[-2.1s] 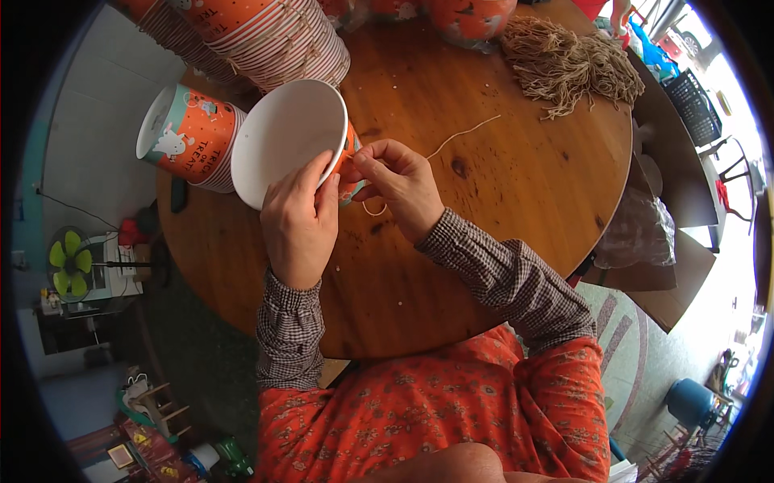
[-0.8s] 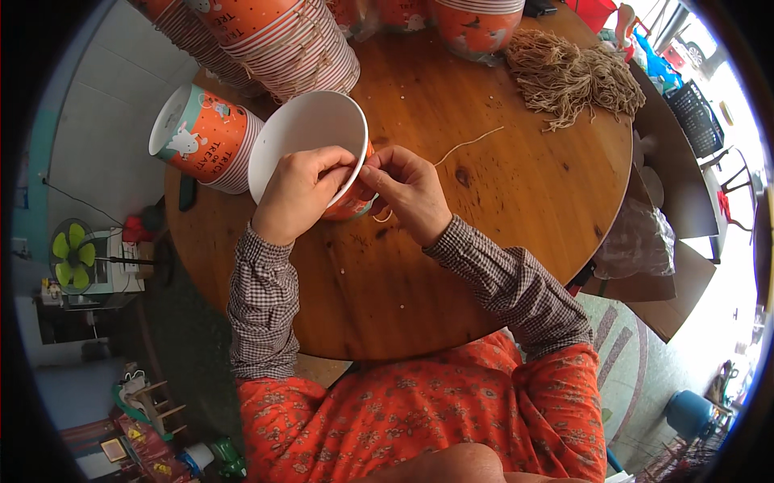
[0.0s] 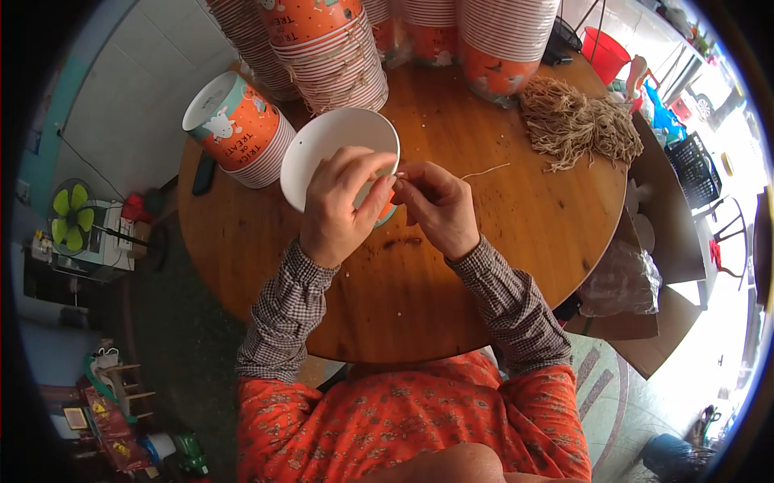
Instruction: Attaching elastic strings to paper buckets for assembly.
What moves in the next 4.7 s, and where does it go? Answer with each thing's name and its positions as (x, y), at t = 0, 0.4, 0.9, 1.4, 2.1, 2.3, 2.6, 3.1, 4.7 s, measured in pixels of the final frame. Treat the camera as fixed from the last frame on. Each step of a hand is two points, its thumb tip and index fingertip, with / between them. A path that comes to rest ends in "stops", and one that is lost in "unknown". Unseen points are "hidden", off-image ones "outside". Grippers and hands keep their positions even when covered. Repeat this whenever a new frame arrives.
thin beige string: (464, 176) (465, 175) (410, 174) (415, 213) (406, 215) (406, 215) (406, 218) (406, 218) (411, 201)
left hand: (386, 179)/(390, 167) (388, 188)/(389, 178) (397, 176)/(395, 171) (406, 182)/(405, 184) (400, 177)/(403, 187) (401, 178)/(402, 187) (402, 181)/(401, 189) (402, 183)/(400, 188) (387, 165)/(393, 173)
right hand: (398, 185)/(397, 178) (401, 185)/(403, 179) (415, 191)/(414, 180) (440, 174)/(443, 161) (428, 171)/(422, 161) (432, 173)/(426, 168) (427, 172)/(422, 167) (426, 170)/(429, 162) (411, 154)/(412, 153)

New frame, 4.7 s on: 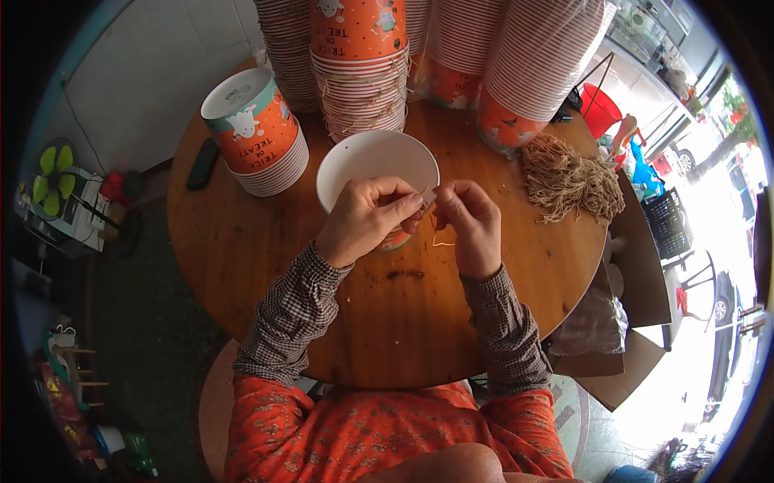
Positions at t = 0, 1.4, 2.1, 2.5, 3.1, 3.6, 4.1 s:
thin beige string: (434, 238) (424, 236) (423, 237) (432, 250) (434, 216) (438, 218) (436, 206)
left hand: (420, 201)/(422, 209) (421, 202)/(422, 196) (414, 195)/(422, 202) (418, 203)/(426, 203) (423, 209)/(425, 206) (428, 216)/(426, 217) (430, 217)/(429, 208)
right hand: (440, 194)/(439, 193) (436, 207)/(440, 199) (432, 211)/(437, 200) (436, 206)/(437, 202) (439, 207)/(440, 208) (449, 197)/(450, 202) (439, 205)/(441, 200)

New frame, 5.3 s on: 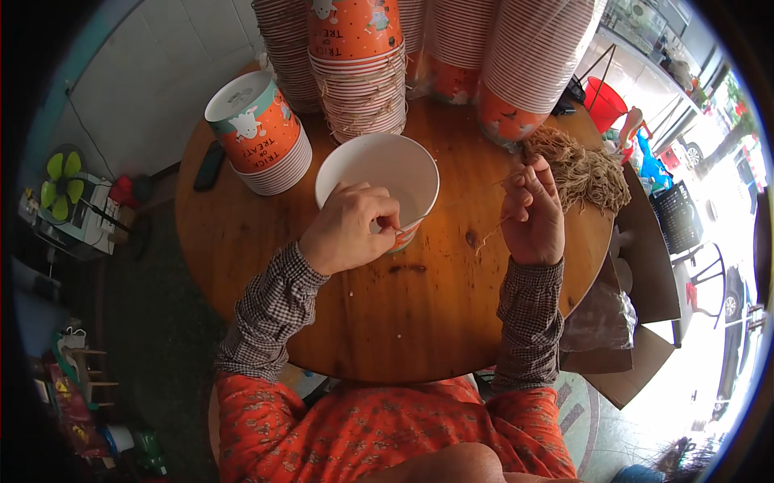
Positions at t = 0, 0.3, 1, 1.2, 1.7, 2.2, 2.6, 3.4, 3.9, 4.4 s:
orange paper bucket with white inside: (377, 188) (401, 206) (401, 250) (409, 267) (363, 237) (350, 227) (351, 219) (383, 167) (396, 162) (403, 161)
thin beige string: (505, 184) (515, 169) (456, 279) (476, 277) (439, 221) (417, 238) (405, 295) (411, 218) (417, 220) (435, 212)
left hand: (390, 231)/(384, 231) (394, 252)/(390, 233) (334, 173)/(355, 152) (359, 191)/(368, 168) (371, 173)/(382, 152) (376, 222)/(380, 229) (410, 247)/(403, 240) (406, 220)/(392, 228) (413, 217)/(406, 217) (421, 197)/(416, 182)
right hand: (532, 171)/(534, 159) (559, 167)/(558, 159) (602, 266)/(601, 238) (550, 216)/(542, 201) (439, 188)/(442, 186) (478, 221)/(473, 215) (440, 244)/(436, 238) (416, 224)/(414, 220) (421, 227)/(424, 223) (450, 203)/(448, 206)

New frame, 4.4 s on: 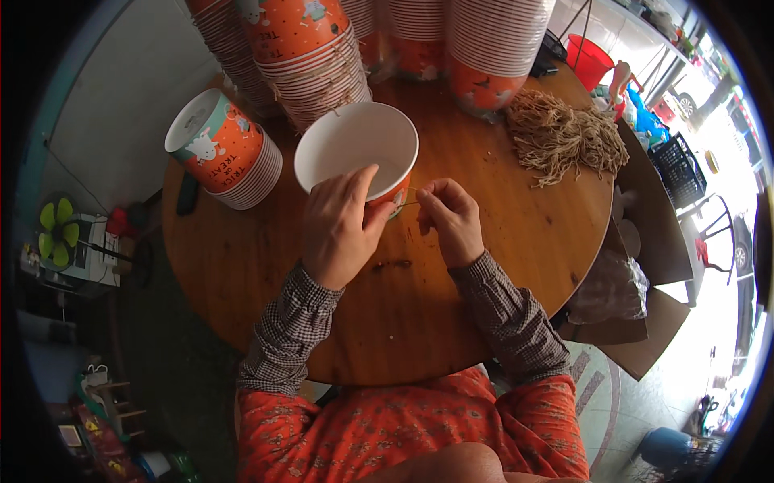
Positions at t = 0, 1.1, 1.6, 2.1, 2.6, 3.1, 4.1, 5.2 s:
orange paper bucket with white inside: (358, 158) (392, 155) (368, 167) (362, 171) (328, 196) (350, 192) (345, 187) (370, 195)
thin beige string: (408, 204) (401, 203) (402, 200) (400, 203) (367, 200) (399, 208) (413, 196) (424, 171)
left hand: (384, 194)/(375, 178) (384, 204)/(387, 166) (389, 208)/(397, 177) (390, 199)/(393, 194) (358, 183)/(359, 177) (393, 202)/(393, 196) (398, 215)/(391, 213) (429, 184)/(430, 173)
right hand: (422, 192)/(422, 195) (408, 202)/(416, 193) (407, 203)/(417, 195) (405, 206)/(412, 202) (430, 206)/(422, 200) (403, 213)/(400, 200) (421, 201)/(423, 197) (433, 168)/(431, 168)

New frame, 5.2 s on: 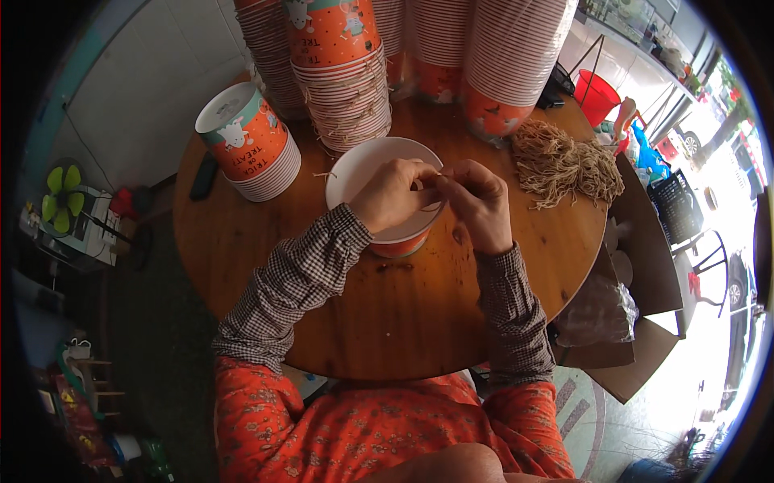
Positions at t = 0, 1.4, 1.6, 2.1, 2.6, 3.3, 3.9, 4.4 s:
orange paper bucket with white inside: (386, 197) (389, 197) (394, 195) (401, 200) (404, 195) (411, 207) stops
thin beige string: (435, 181) (444, 188) (443, 185) (450, 190) (458, 193) (462, 200) (455, 205) (446, 201)
left hand: (439, 194)/(440, 185) (436, 192)/(430, 186) (442, 197)/(447, 183) (441, 192)/(441, 193) (448, 193)/(447, 188) (458, 174)/(459, 168) (451, 205)/(451, 188) (441, 202)/(441, 184)
right hand: (444, 178)/(442, 178) (455, 175)/(449, 171) (455, 177)/(450, 171) (461, 182)/(459, 179) (476, 184)/(468, 180) (474, 198)/(473, 196) (466, 193)/(456, 194) (449, 211)/(448, 209)

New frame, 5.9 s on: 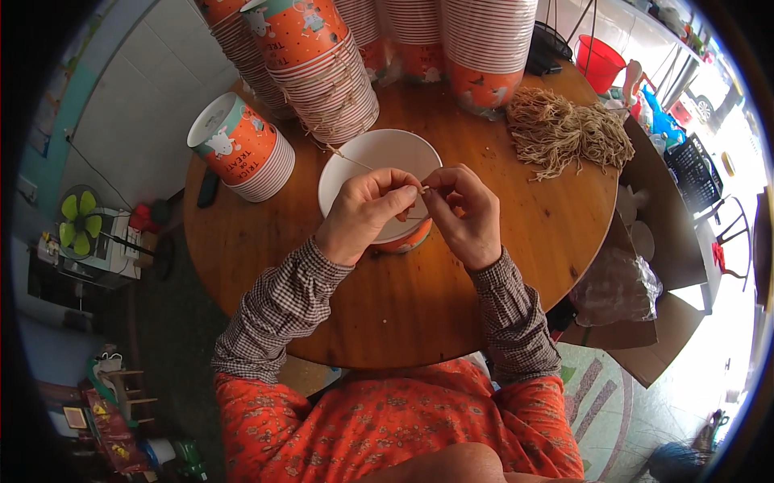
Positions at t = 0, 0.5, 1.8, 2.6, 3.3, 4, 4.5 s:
orange paper bucket with white inside: (381, 188) (379, 192) (379, 191) (383, 192) (409, 254) (381, 267) (397, 268)
thin beige string: (421, 191) (419, 189) (408, 183) (418, 197) (400, 234) (377, 231) (414, 206)
left hand: (408, 189)/(416, 188) (406, 181)/(417, 187) (419, 206)/(428, 200) (430, 206)/(426, 187) (383, 236)/(388, 231) (357, 241)/(354, 239) (342, 254)/(338, 247)
right hand: (428, 195)/(430, 187) (426, 196)/(431, 185) (441, 184)/(442, 179) (430, 190)/(432, 182) (420, 240)/(420, 231) (402, 233)/(401, 230) (466, 184)/(469, 183)

